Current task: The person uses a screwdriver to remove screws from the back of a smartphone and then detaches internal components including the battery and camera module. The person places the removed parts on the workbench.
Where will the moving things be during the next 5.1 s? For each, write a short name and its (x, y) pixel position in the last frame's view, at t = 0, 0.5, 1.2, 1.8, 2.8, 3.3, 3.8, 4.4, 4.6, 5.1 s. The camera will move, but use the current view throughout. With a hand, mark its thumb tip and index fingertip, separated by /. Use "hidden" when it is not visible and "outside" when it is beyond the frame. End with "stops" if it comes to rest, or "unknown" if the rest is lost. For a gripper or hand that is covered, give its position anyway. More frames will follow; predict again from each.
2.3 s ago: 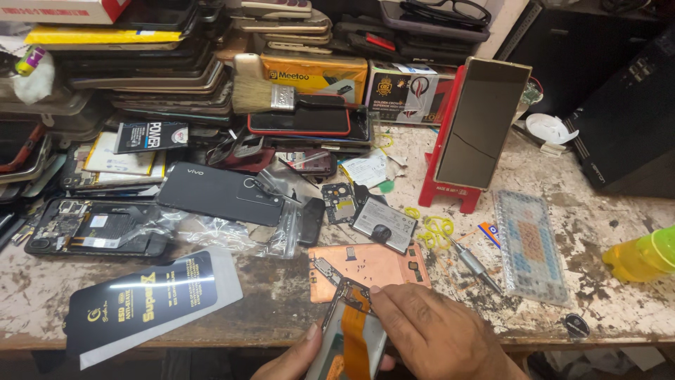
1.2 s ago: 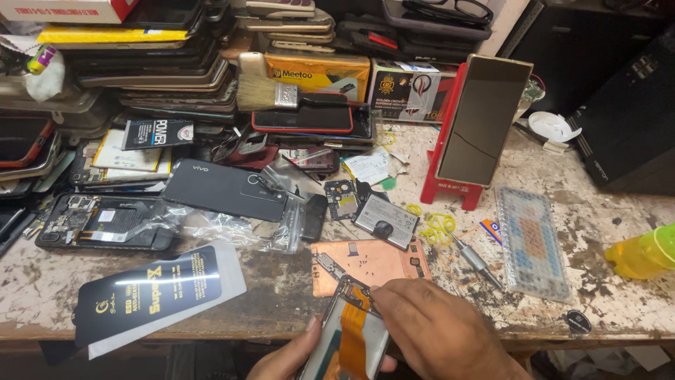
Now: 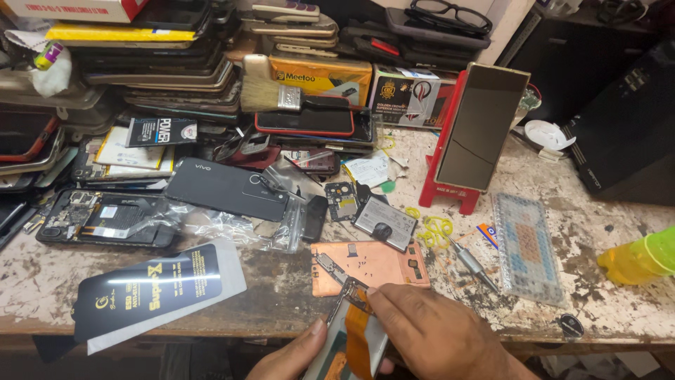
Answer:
opened smartphone chassis with orange ribbon cable: (346, 349) (347, 353) (348, 351) (357, 346) (345, 334) (346, 331) (342, 336) (345, 346) stops
left hand: (314, 322)/(363, 321) (305, 325)/(331, 325) (308, 320)/(328, 324) (324, 328)/(351, 331) (312, 307)/(346, 302) (309, 306)/(354, 293) (308, 311)/(353, 305) (317, 315)/(340, 315) (321, 318)/(346, 305) (323, 323)/(344, 312)
right hand: (390, 335)/(381, 294) (397, 319)/(397, 293) (393, 324)/(388, 300) (398, 338)/(401, 315) (394, 320)/(387, 293) (398, 315)/(399, 280) (389, 311)/(390, 279) (369, 312)/(373, 297) (374, 312)/(373, 294) (371, 328)/(369, 315)

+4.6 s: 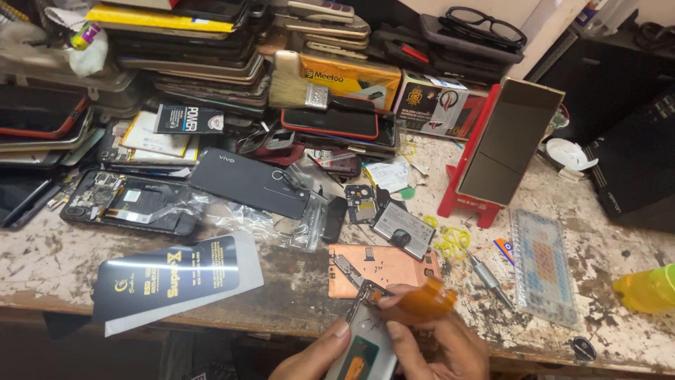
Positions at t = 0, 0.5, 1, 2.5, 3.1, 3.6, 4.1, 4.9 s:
opened smartphone chassis with orange ribbon cable: (362, 356) (363, 356) (365, 358) (360, 358) (362, 360) (363, 363) (366, 365) (317, 303)
left hand: (336, 323)/(361, 312) (338, 328)/(357, 318) (328, 318)/(351, 316) (330, 316)/(348, 312) (346, 337)/(368, 320) (341, 335)/(368, 314) (338, 334)/(359, 323) (293, 298)/(342, 294)
right hand: (395, 322)/(396, 304) (390, 338)/(390, 325) (383, 352)/(378, 337) (432, 375)/(412, 341) (435, 364)/(415, 323) (420, 367)/(411, 330) (411, 333)/(412, 314) (405, 335)/(403, 312)

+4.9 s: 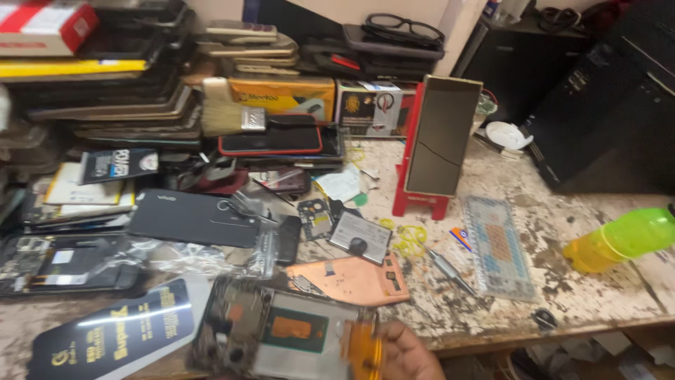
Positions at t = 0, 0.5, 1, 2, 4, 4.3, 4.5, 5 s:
opened smartphone chassis with orange ribbon cable: (285, 328) (320, 297) (307, 235) (337, 208) (346, 236) (381, 238) (386, 264) (367, 321)
right hand: (380, 344)/(376, 321) (309, 313)/(304, 298) (283, 279)/(279, 268) (364, 258)/(356, 242) (382, 284)/(368, 259) (422, 292)/(402, 268) (434, 330)/(424, 299) outside/(402, 366)

